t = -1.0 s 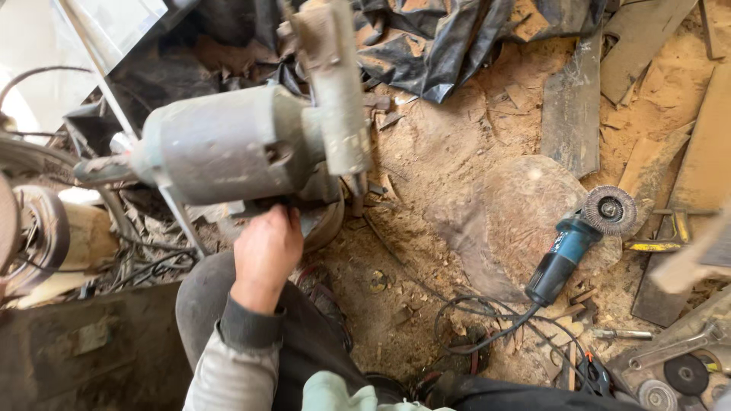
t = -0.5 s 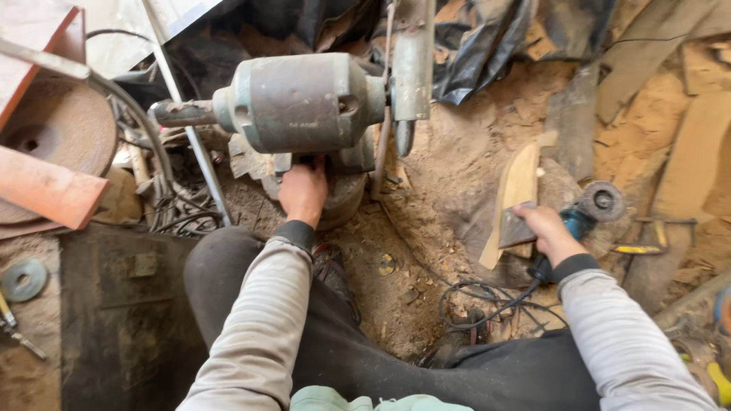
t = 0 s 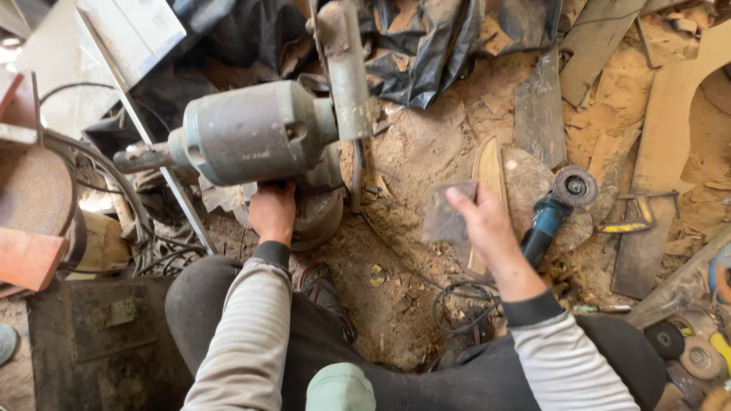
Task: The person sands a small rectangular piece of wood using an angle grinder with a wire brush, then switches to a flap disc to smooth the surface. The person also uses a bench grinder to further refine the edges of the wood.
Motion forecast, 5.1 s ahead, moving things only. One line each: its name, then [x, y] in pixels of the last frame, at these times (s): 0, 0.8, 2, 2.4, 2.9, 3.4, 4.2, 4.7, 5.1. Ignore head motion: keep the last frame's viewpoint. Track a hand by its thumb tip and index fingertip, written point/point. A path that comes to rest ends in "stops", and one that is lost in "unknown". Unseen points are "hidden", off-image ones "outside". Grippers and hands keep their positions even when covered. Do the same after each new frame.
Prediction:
small rectangular wood block: [449, 212] [432, 191] [433, 191] [439, 193] [452, 200] [450, 190] [425, 190] [383, 190] [377, 185]
left hand: [295, 179]/[274, 193] [441, 228]/[421, 193] [424, 213]/[429, 218] [418, 197]/[424, 198] [434, 214]/[437, 195] [436, 215]/[428, 189] [415, 208]/[428, 220] [379, 201]/[400, 200] [373, 194]/[397, 195]
right hand: [451, 192]/[447, 191] [446, 164]/[416, 172] [449, 189]/[450, 157] [461, 197]/[467, 185] [464, 191]/[448, 198] [463, 182]/[458, 170] [430, 172]/[407, 175] [391, 171]/[381, 181] [384, 167]/[376, 179]

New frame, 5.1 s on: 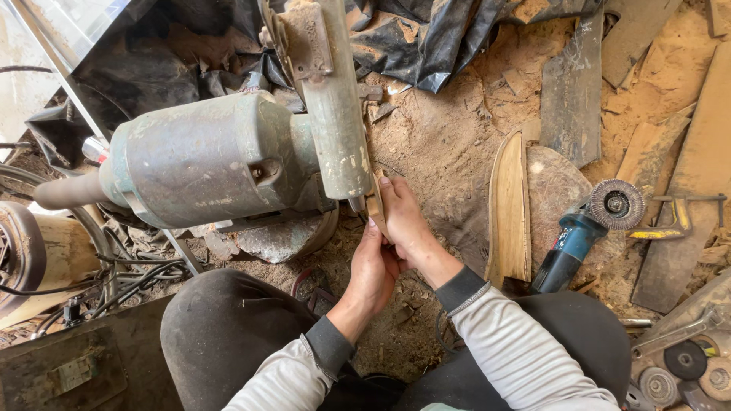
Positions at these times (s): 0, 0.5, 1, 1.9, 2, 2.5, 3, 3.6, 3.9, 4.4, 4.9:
small rectangular wood block: [376, 205] [373, 196] [375, 201] [379, 190] [369, 196] [364, 177] [368, 188] [370, 192] [369, 181] [377, 183] [368, 187]
left hand: [371, 220]/[401, 218] [367, 210]/[395, 218] [371, 219]/[397, 227] [376, 217]/[402, 218] [372, 216]/[397, 224] [366, 203]/[390, 212] [370, 213]/[394, 223] [371, 212]/[399, 221] [369, 205]/[400, 214] [377, 211]/[406, 215] [369, 211]/[395, 221]
right hand: [385, 182]/[375, 195] [381, 164]/[373, 182] [383, 177]/[379, 193] [389, 181]/[379, 192] [384, 179]/[374, 194] [380, 162]/[372, 179] [378, 171]/[376, 189] [383, 172]/[374, 187] [383, 165]/[377, 184] [392, 171]/[380, 185] [385, 174]/[368, 187]

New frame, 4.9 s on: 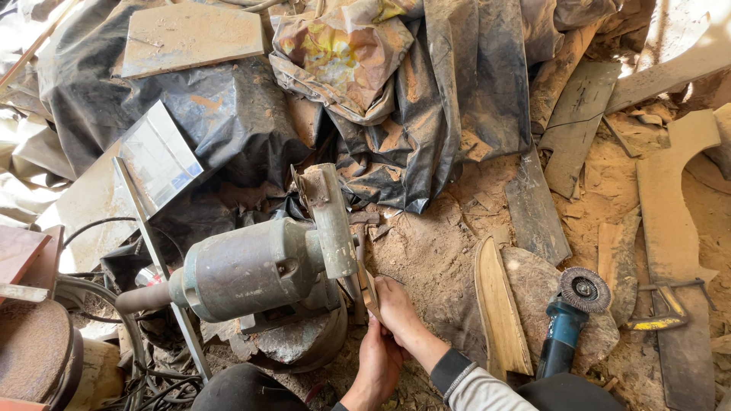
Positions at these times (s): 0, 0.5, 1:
right hand: [381, 280]/[369, 293] [386, 274]/[374, 284] [390, 294]/[380, 302]

